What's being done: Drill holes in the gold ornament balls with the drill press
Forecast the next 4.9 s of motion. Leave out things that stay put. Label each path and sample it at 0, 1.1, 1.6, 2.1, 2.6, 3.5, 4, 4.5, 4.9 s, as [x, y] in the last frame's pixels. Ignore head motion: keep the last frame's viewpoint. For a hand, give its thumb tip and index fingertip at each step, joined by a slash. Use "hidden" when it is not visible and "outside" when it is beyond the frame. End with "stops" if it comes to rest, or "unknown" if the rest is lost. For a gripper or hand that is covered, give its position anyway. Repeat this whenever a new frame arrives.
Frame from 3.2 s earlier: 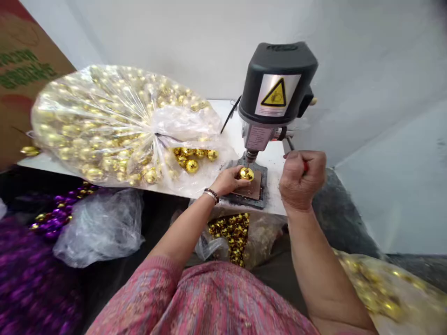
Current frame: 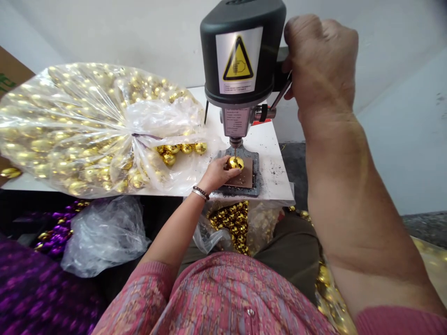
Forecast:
drill press lever with red grip: [284, 91] [277, 133] [282, 109] [280, 111] [280, 113] [282, 107] [279, 122] [277, 131] [276, 127]
gold ornament ball: [200, 148] [200, 148] [200, 148] [200, 148] [206, 149] [236, 164] stops
left hand: [240, 168]/[237, 165] [240, 171]/[237, 165] [240, 175]/[237, 164] [198, 149]/[198, 146] [210, 151]/[205, 145] [238, 173]/[234, 155] [240, 175]/[235, 156] [240, 175]/[237, 158] [241, 175]/[237, 160]
right hand: [295, 23]/[284, 55] [276, 136]/[274, 142] [294, 82]/[293, 110] [293, 77]/[296, 108] [291, 80]/[291, 110] [282, 68]/[300, 100] [277, 113]/[279, 130] [275, 137]/[274, 143] [282, 125]/[280, 137]

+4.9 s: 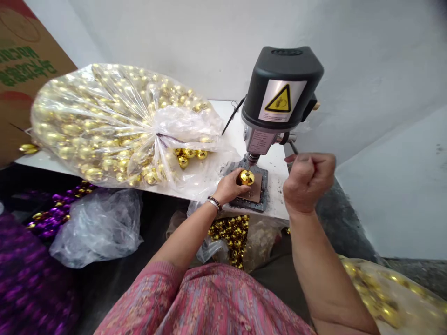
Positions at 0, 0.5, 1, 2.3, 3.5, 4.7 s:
drill press lever with red grip: [295, 152] [305, 137] [304, 138] [303, 138] [290, 159] [302, 141]
gold ornament ball: [247, 178] [243, 223] hidden hidden hidden hidden
gold ornament ball: [202, 154] [202, 154] [202, 154] [202, 154] [202, 154] [216, 159]
left hand: [249, 189]/[247, 173] [229, 186]/[228, 171] unknown
right hand: [303, 151]/[297, 161] [320, 111]/[318, 131] [318, 115]/[315, 137] [314, 111]/[309, 136] [291, 165]/[289, 169] [314, 121]/[310, 142]

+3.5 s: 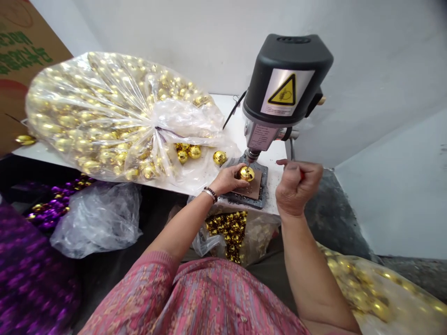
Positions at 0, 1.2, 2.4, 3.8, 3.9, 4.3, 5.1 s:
drill press lever with red grip: [292, 154] [305, 136] [312, 122] [297, 152] [293, 156] [308, 133] [306, 136]
gold ornament ball: [219, 158] [216, 154] [245, 172] [246, 173] [247, 174] [245, 176] hidden
gold ornament ball: [195, 152] [195, 152] [195, 152] [195, 152] [195, 152] [195, 152] [205, 153]
left hand: [248, 184]/[248, 165] [224, 158]/[220, 153] [245, 182]/[246, 169] [247, 183]/[248, 170] [247, 183]/[248, 170] [247, 189]/[250, 170] [208, 160]/[204, 150]
right hand: [293, 161]/[290, 165] [320, 114]/[314, 137] [327, 81]/[325, 104] [291, 158]/[290, 164] [290, 160]/[290, 166] [325, 104]/[323, 128] [322, 118]/[320, 135]

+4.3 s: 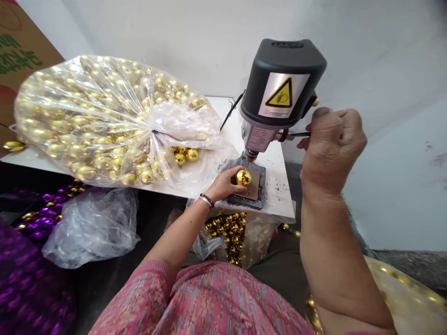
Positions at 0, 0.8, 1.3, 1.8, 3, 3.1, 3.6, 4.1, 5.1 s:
drill press lever with red grip: [303, 135] [301, 138] [302, 138] [301, 136] [304, 134] [302, 137] [298, 145] [295, 153] [301, 136]
gold ornament ball: [192, 154] [202, 156] [227, 177] [237, 176] [243, 174] [244, 175] [244, 175] [245, 175] hidden
left hand: [245, 190]/[248, 172] [205, 162]/[201, 152] [226, 177]/[228, 169] [239, 182]/[238, 171] [248, 181]/[246, 169] [248, 182]/[247, 170] [247, 183]/[246, 168] [247, 183]/[247, 170] [203, 162]/[205, 155]
right hand: [319, 107]/[318, 130] [317, 120]/[315, 136] [313, 117]/[311, 135] [311, 111]/[312, 135] [305, 109]/[317, 135] [305, 117]/[308, 138] [294, 143]/[291, 152] [292, 157]/[288, 162] [313, 115]/[315, 132]

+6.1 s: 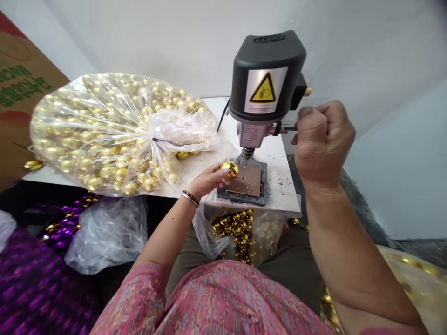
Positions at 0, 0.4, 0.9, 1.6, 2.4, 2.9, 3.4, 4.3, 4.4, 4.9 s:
drill press lever with red grip: [293, 128] [294, 128] [293, 129] [289, 144] [295, 127] [294, 129] stops
gold ornament ball: [230, 170] [239, 170] [245, 173] [246, 173] [244, 190] hidden hidden hidden hidden hidden
gold ornament ball: hidden hidden hidden hidden hidden hidden hidden [212, 173] [217, 175] [235, 172]
left hand: [233, 171]/[231, 168] [244, 175]/[237, 166] [247, 182]/[246, 170] [248, 182]/[247, 173] [242, 199]/[244, 179] [183, 142]/[184, 138] unknown
right hand: [301, 106]/[303, 128] [301, 103]/[300, 127] [301, 109]/[298, 131] [289, 148]/[287, 155] [308, 101]/[308, 118] [306, 107]/[305, 128] [302, 113]/[302, 132] [303, 120]/[305, 133] [303, 121]/[305, 134] [303, 117]/[302, 135]

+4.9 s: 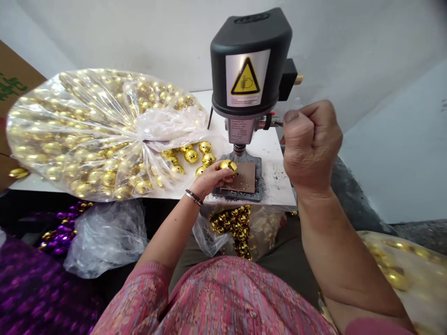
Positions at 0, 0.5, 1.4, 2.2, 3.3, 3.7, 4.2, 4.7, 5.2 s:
drill press lever with red grip: [281, 124] [283, 123] [282, 136] [283, 124] [282, 128] [281, 128] [280, 127] [281, 125] [287, 110]
gold ornament ball: [228, 168] [233, 166] [239, 169] [237, 171] hidden hidden hidden hidden hidden
gold ornament ball: [201, 173] [201, 173] [201, 173] [201, 173] [213, 178] [207, 169] [226, 167] [234, 168] [231, 169]
left hand: [235, 171]/[232, 166] [241, 171]/[234, 162] [243, 179]/[241, 163] [242, 182]/[240, 165] [219, 184]/[212, 168] [209, 167]/[206, 160] [233, 170]/[228, 162] [239, 177]/[233, 161] [236, 174]/[230, 158]
right hand: [292, 108]/[292, 128] [291, 105]/[292, 129] [276, 138]/[280, 148] [295, 109]/[294, 129] [292, 119]/[293, 131] [288, 123]/[290, 134] [285, 119]/[284, 133] [282, 120]/[281, 133] [297, 65]/[309, 93]

